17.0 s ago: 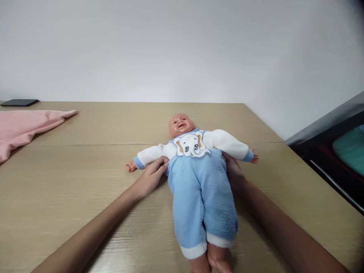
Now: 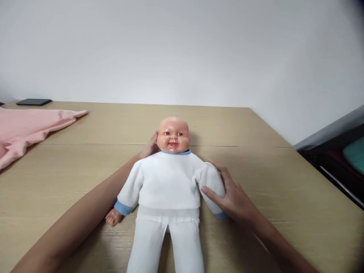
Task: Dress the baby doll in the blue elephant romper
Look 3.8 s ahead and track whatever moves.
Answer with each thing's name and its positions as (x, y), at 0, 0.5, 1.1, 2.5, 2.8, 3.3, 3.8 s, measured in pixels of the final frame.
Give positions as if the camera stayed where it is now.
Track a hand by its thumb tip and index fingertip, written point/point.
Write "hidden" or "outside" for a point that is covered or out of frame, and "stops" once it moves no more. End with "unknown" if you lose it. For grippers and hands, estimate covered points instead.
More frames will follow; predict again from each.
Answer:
baby doll in white clothes: (169, 193) (170, 181) (170, 169) (170, 166) stops
left hand: (157, 129)/(176, 134) (157, 125)/(174, 130) (159, 121)/(172, 129) unknown
right hand: (203, 188)/(209, 163) (218, 187)/(219, 185) (197, 216)/(191, 184) (190, 228)/(185, 191) (192, 226)/(185, 191) stops

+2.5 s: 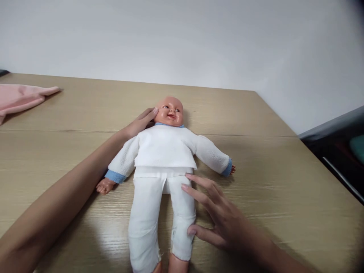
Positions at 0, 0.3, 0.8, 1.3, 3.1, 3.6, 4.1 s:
right hand: (188, 230)/(183, 190) (189, 228)/(183, 190) (190, 225)/(183, 189) (188, 226)/(182, 190) outside/(231, 261) outside unknown

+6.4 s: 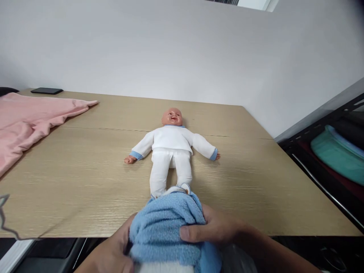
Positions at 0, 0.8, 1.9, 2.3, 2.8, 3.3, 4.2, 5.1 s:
blue elephant romper: (169, 229) (169, 222) (178, 200) (188, 201) (199, 207) (192, 204) (195, 201) (203, 205)
left hand: outside/(171, 218) (152, 217)/(154, 214) (151, 199)/(154, 185) (164, 196)/(164, 160) (191, 203)/(189, 196) (181, 218)/(180, 200) (198, 189)/(202, 192) (193, 202)/(192, 194)
right hand: (184, 254)/(158, 224) (173, 217)/(163, 190) unknown

